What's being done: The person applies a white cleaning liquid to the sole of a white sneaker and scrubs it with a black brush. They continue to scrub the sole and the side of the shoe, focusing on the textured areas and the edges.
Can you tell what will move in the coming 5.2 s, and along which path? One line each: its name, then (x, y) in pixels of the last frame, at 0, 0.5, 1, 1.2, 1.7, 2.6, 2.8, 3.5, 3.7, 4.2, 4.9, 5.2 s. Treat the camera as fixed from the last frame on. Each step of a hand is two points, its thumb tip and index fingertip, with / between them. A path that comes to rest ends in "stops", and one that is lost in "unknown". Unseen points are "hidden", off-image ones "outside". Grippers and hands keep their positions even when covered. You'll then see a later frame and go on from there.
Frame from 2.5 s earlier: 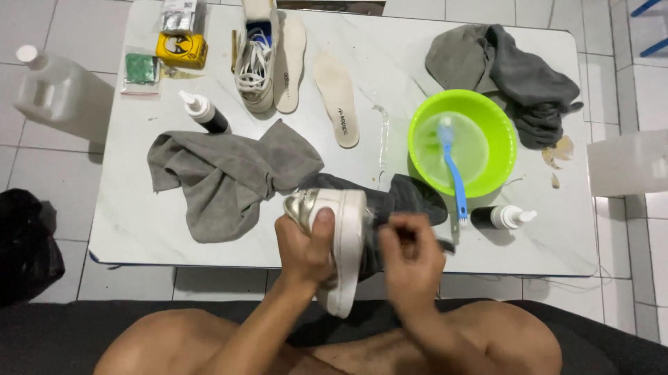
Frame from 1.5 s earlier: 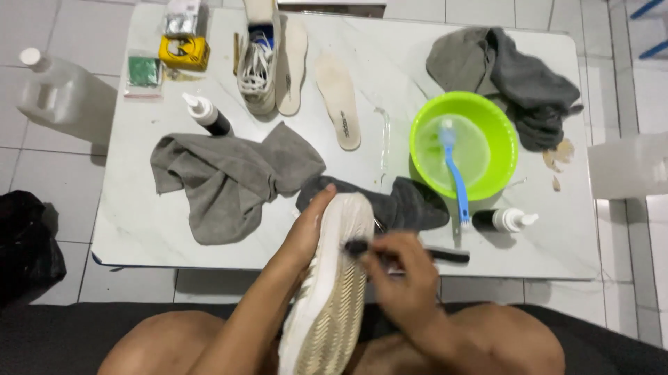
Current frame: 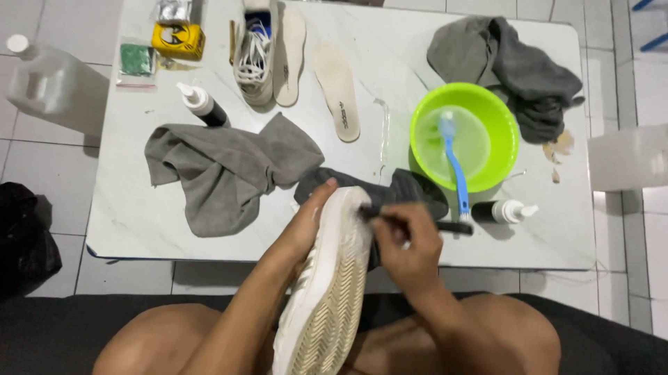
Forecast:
white sneaker with metallic stripes: (326, 283) (320, 284) (320, 286) (316, 278) (317, 276) (311, 274) (309, 274) (341, 242) (336, 231) (323, 213) (328, 227) (332, 244)
black scrubbing brush: (415, 220) (412, 219) (408, 222) (397, 244) (403, 238) (404, 232) (412, 224) (405, 224) (398, 221) (387, 232) (390, 229) (396, 231)
left hand: (327, 182)/(348, 200) (340, 179)/(346, 201) (341, 181)/(347, 204) (326, 182)/(341, 196) (325, 173)/(328, 194) (309, 176)/(327, 188) (313, 174)/(329, 188) (304, 177)/(329, 194) (291, 190)/(315, 200) (303, 204)/(304, 182) (270, 180)/(303, 188) (281, 173)/(313, 185)
right hand: (373, 226)/(383, 218) (366, 215)/(377, 212) (363, 223)/(374, 218) (354, 250)/(365, 239) (360, 238)/(370, 232) (365, 236)/(372, 227) (371, 225)/(380, 215) (372, 213)/(377, 207) (364, 222)/(369, 211) (363, 231)/(365, 221) (355, 233)/(363, 222) (359, 238)/(367, 226)

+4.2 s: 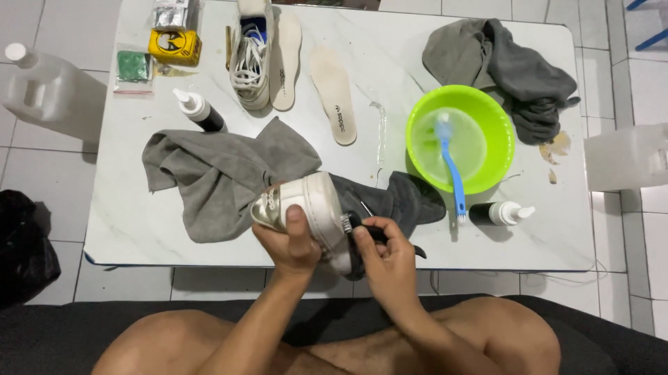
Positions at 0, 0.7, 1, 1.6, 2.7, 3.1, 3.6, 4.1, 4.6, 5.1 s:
white sneaker with metallic stripes: (318, 219) (324, 233) (328, 249) (329, 246) (323, 244) (326, 244) (325, 258) (328, 248) (325, 246) (321, 231)
black scrubbing brush: (383, 236) (386, 234) (392, 235) (396, 235) (396, 237) (397, 234) (420, 235) (402, 248) (407, 246) (391, 225)
left hand: (298, 211)/(299, 187) (265, 186)/(299, 193) (276, 179)/(308, 189) (276, 183)/(307, 200) (283, 174)/(305, 205) (292, 173)/(317, 198) (271, 171)/(303, 176) (282, 173)/(311, 176) (273, 174)/(303, 178) (279, 175)/(300, 194)
right hand: (359, 236)/(361, 225) (351, 238)/(359, 227) (355, 243)/(363, 231) (354, 239)/(365, 228) (353, 239)/(360, 233) (356, 235)/(363, 230) (378, 242)/(389, 230) (351, 255)/(356, 236) (356, 252)/(362, 233) (374, 229)/(369, 220)

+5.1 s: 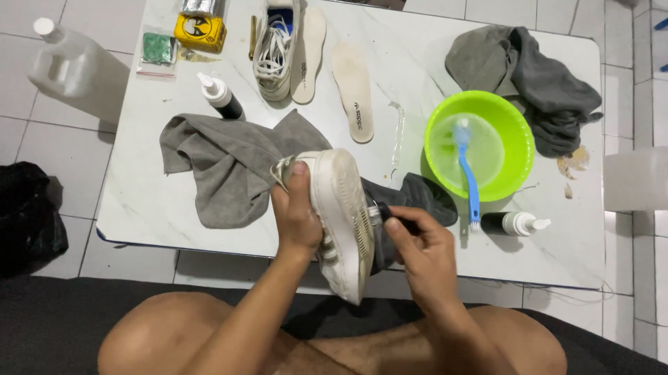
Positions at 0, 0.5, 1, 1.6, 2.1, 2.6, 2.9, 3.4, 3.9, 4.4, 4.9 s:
white sneaker with metallic stripes: (340, 224) (342, 239) (339, 232) (338, 266) (343, 245) (341, 251) (345, 244) (344, 244) (334, 254) (335, 212) (309, 264)
black scrubbing brush: (409, 224) (427, 236) (416, 226) (445, 239) (415, 238) (431, 236) (407, 232) (424, 236) (457, 214) (419, 236) (428, 242)
left hand: (304, 165)/(322, 186) (297, 163)/(326, 171) (283, 162)/(313, 160) (310, 163)/(335, 177) (316, 169)/(333, 204) (312, 166)/(335, 191) (320, 172)/(337, 206) (327, 164)/(341, 201) (280, 162)/(312, 163) (291, 197)/(315, 169) (234, 230)/(278, 208)
right hand: (392, 227)/(387, 218) (376, 244)/(383, 225) (391, 231)/(390, 215) (391, 250)/(400, 229) (376, 243)/(378, 227) (382, 241)/(389, 222) (380, 236)/(378, 220) (375, 230)/(381, 216) (438, 213)/(439, 201) (391, 244)/(388, 226) (375, 254)/(379, 231)

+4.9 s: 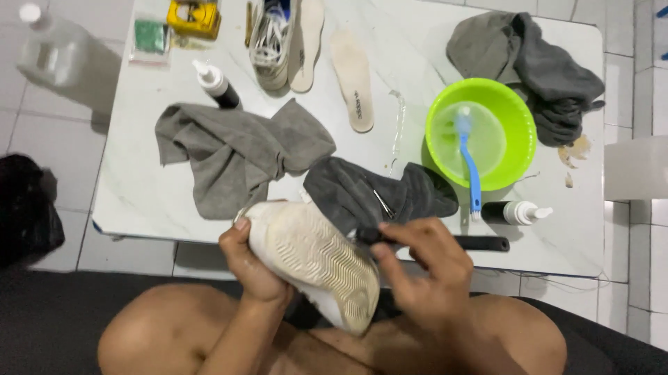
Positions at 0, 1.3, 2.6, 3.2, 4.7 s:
white sneaker with metallic stripes: (311, 260) (326, 274) (336, 244) (351, 237) (417, 242)
black scrubbing brush: (432, 240) (412, 243) (425, 210) (468, 191) (560, 181)
left hand: (237, 226)/(280, 204) (255, 214)/(287, 206) (229, 206)/(267, 187) (243, 241)/(293, 194) (352, 260)/(363, 260)
right hand: (378, 251)/(382, 228) (370, 261)/(369, 242) (434, 207)/(420, 196) (476, 195)/(466, 188) (604, 185)/(566, 174)

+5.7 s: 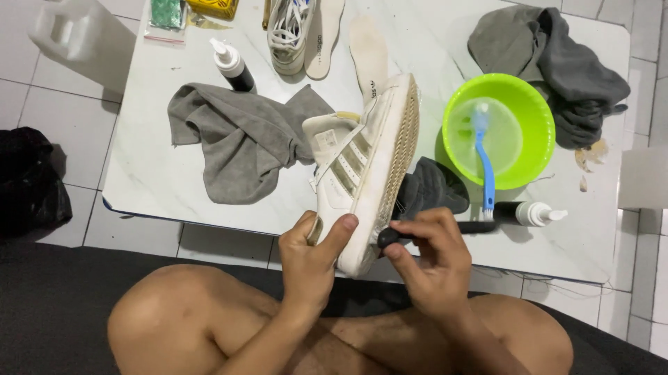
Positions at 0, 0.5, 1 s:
black scrubbing brush: (436, 230) (466, 232) (468, 221)
left hand: (349, 220)/(338, 245) (340, 218)/(352, 221) (338, 220)/(344, 232)
right hand: (388, 250)/(395, 229) (389, 237)/(407, 215) (394, 228)/(411, 207)

